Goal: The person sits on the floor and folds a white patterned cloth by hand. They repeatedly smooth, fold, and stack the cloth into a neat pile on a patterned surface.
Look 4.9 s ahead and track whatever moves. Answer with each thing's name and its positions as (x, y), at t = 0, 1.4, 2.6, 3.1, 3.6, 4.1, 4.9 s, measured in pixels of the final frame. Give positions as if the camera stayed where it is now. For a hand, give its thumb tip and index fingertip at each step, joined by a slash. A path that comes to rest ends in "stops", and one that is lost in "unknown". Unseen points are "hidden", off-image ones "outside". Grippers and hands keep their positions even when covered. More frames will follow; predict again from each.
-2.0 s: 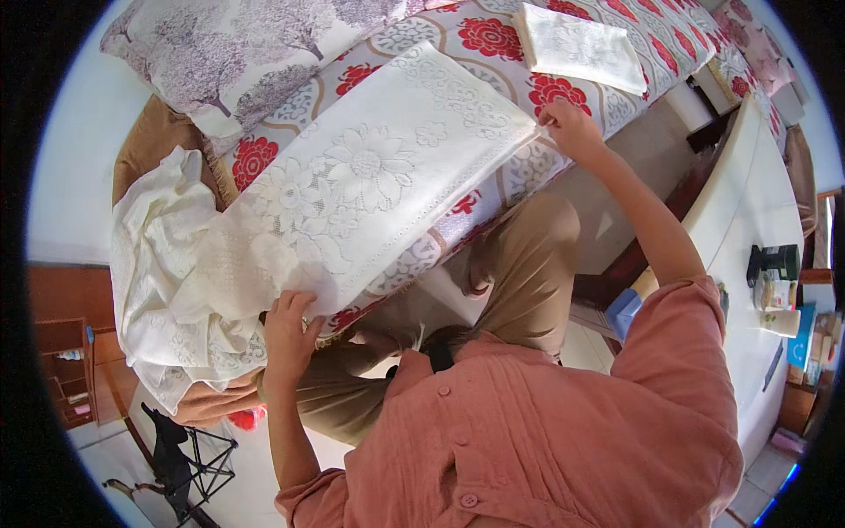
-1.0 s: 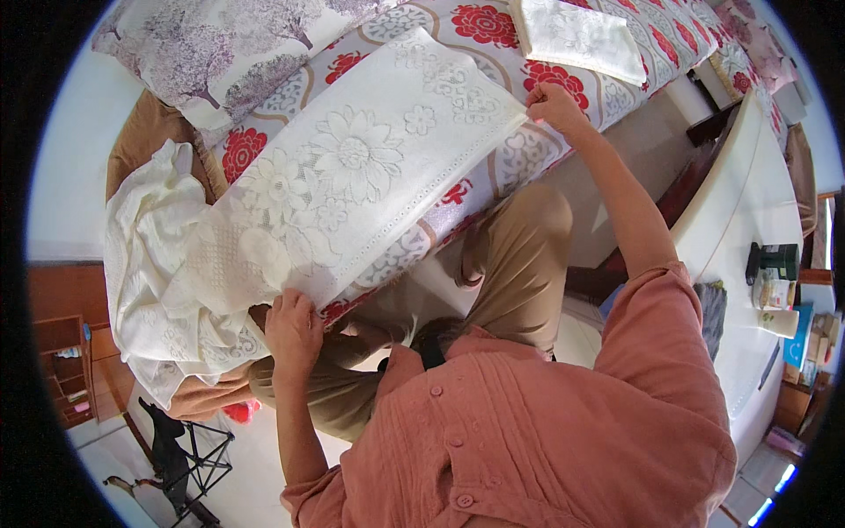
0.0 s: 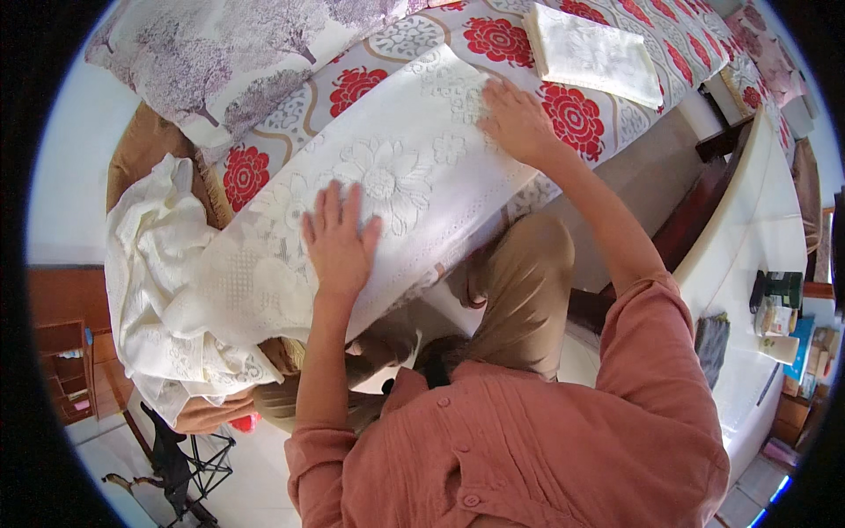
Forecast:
white floral lace cloth: (376, 198) (330, 236) (382, 197) (385, 194) (385, 201) (380, 204) (381, 207)
left hand: (372, 219)/(354, 186) (179, 309)/(170, 312) (258, 205)/(256, 188) (372, 288)/(362, 247) (277, 213)/(265, 193) (266, 232)/(254, 214) (304, 210)/(285, 185)
right hand: (481, 120)/(485, 89) (406, 210)/(395, 177) (348, 247)/(337, 244) (363, 208)/(359, 194) (363, 143)/(362, 121) (332, 139)/(336, 126) (324, 159)/(325, 120)

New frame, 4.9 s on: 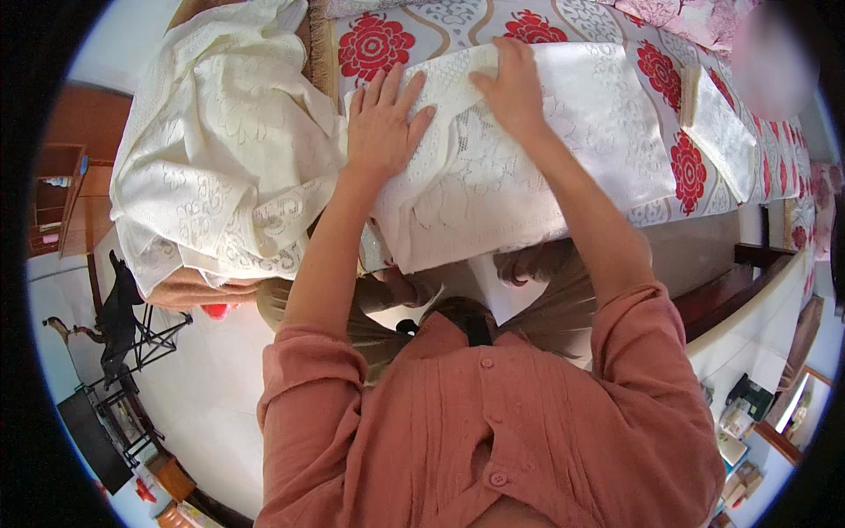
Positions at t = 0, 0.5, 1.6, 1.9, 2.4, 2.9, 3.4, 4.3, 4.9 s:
white floral lace cloth: (508, 156) (508, 156) (523, 138) (526, 142) (536, 144) (536, 144) (536, 144) (535, 143) (573, 139)
left hand: (429, 111)/(420, 75) (406, 166)/(395, 128) (454, 254)/(457, 229) (476, 244)/(473, 218) (588, 142)/(598, 113) (613, 90)/(618, 65) (413, 200)/(422, 164) (360, 135)/(340, 108) (436, 36)/(447, 28)
right hand: (474, 74)/(497, 40) (459, 259)/(453, 221) (664, 176)/(667, 178) (672, 181)/(675, 181) (627, 131)/(638, 113) (621, 126)/(629, 108) (623, 120)/(637, 102) (431, 225)/(419, 182) (543, 183)/(536, 152)

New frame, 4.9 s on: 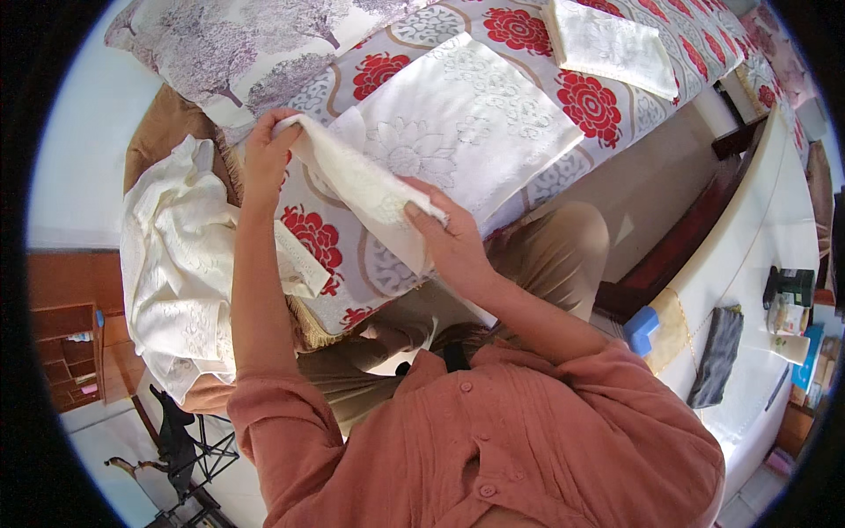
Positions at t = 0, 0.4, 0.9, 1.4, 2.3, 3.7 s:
white floral lace cloth: (429, 152) (434, 155) (458, 112) (483, 133) (402, 181) (444, 159)
left hand: (294, 131)/(299, 119) (272, 169)/(276, 156) (389, 15)/(379, 7) (448, 58)/(440, 52) (265, 204)/(261, 185) (340, 143)/(327, 134)
right hand: (406, 209)/(396, 184) (389, 249)/(377, 225) (543, 118)/(534, 114) (569, 135)/(572, 120) (377, 124)/(383, 111) (471, 46)/(483, 39)

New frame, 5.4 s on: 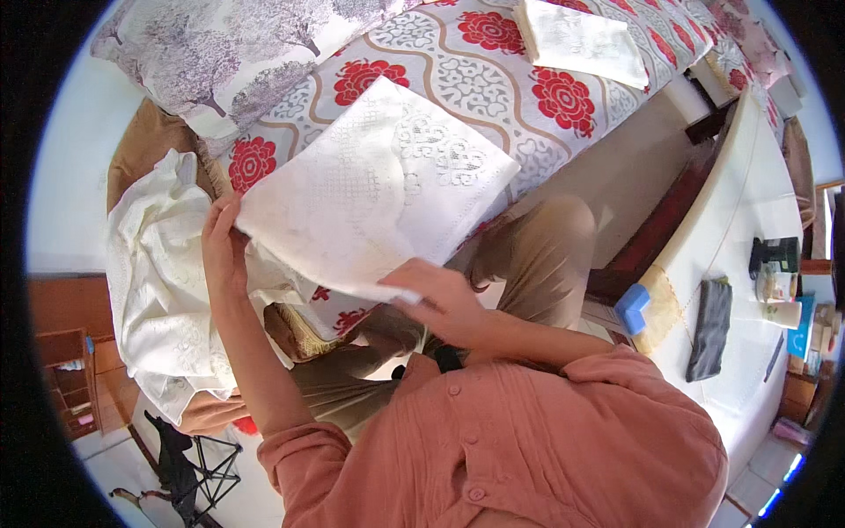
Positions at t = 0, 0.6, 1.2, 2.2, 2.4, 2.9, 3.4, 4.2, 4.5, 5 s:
white floral lace cloth: (370, 191) (411, 172) (412, 170) (480, 19) outside (576, 44) (515, 10) (500, 43) (503, 39) (509, 24)
left hand: (233, 197)/(238, 188) (365, 101)/(355, 88) (356, 116)/(333, 114) (349, 22)/outside outside (539, 35)/(515, 37) (484, 17)/(456, 16) (483, 45)/(458, 21) (482, 88)/(483, 56) (464, 74)/(466, 48)
right hand: (398, 300)/(384, 278) (501, 174)/(499, 171) (495, 170)/(509, 154) outside outside (627, 56)/(628, 64) (583, 9)/(581, 10) (528, 21)/(529, 7) (578, 40)/(585, 54) (569, 9)/(570, 10)

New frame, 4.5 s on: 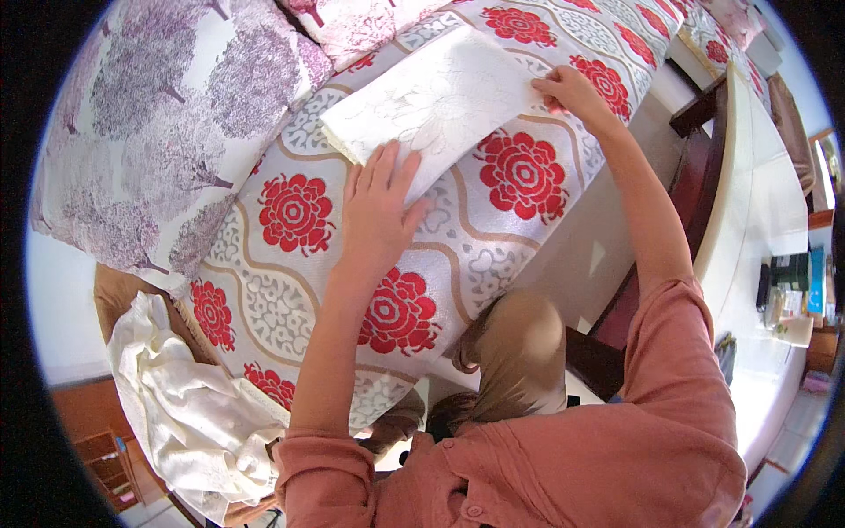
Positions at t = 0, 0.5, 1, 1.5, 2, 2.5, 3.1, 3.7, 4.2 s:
white floral lace cloth: (185, 403) (185, 403) (185, 403) (185, 403) (185, 403) (185, 403) (205, 422) (225, 493) (227, 460)
left hand: (417, 193)/(409, 150) (392, 178)/(386, 144) (412, 187)/(401, 155) (381, 134)/(349, 108) (417, 343)/(418, 319) unknown
right hand: (533, 76)/(545, 89) (514, 41)/(517, 40) (519, 65)/(524, 64) (443, 86)/(450, 56) (469, 125)/(495, 98) (359, 287)/(353, 256) (275, 422)/(253, 406) (330, 495)/(312, 506) outside

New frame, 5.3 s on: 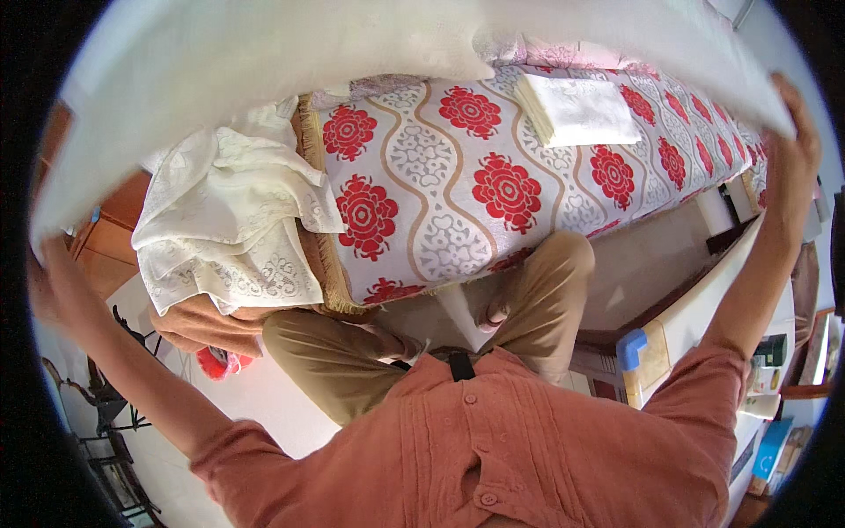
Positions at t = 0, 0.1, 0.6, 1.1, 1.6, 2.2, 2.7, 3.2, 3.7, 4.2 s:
white floral lace cloth: (383, 33) (428, 221) (429, 274) (425, 234) (421, 214) (407, 229) (515, 29) (473, 90) (210, 109) (377, 182)
right hand: (767, 109)/(763, 87) (743, 183)/(740, 170) (665, 303)/(654, 293) (536, 260)/(525, 255) (446, 230)/(435, 225) (499, 204)/(481, 196) (694, 9)/outside outside (423, 240)/(404, 219) (501, 158)/(494, 157)

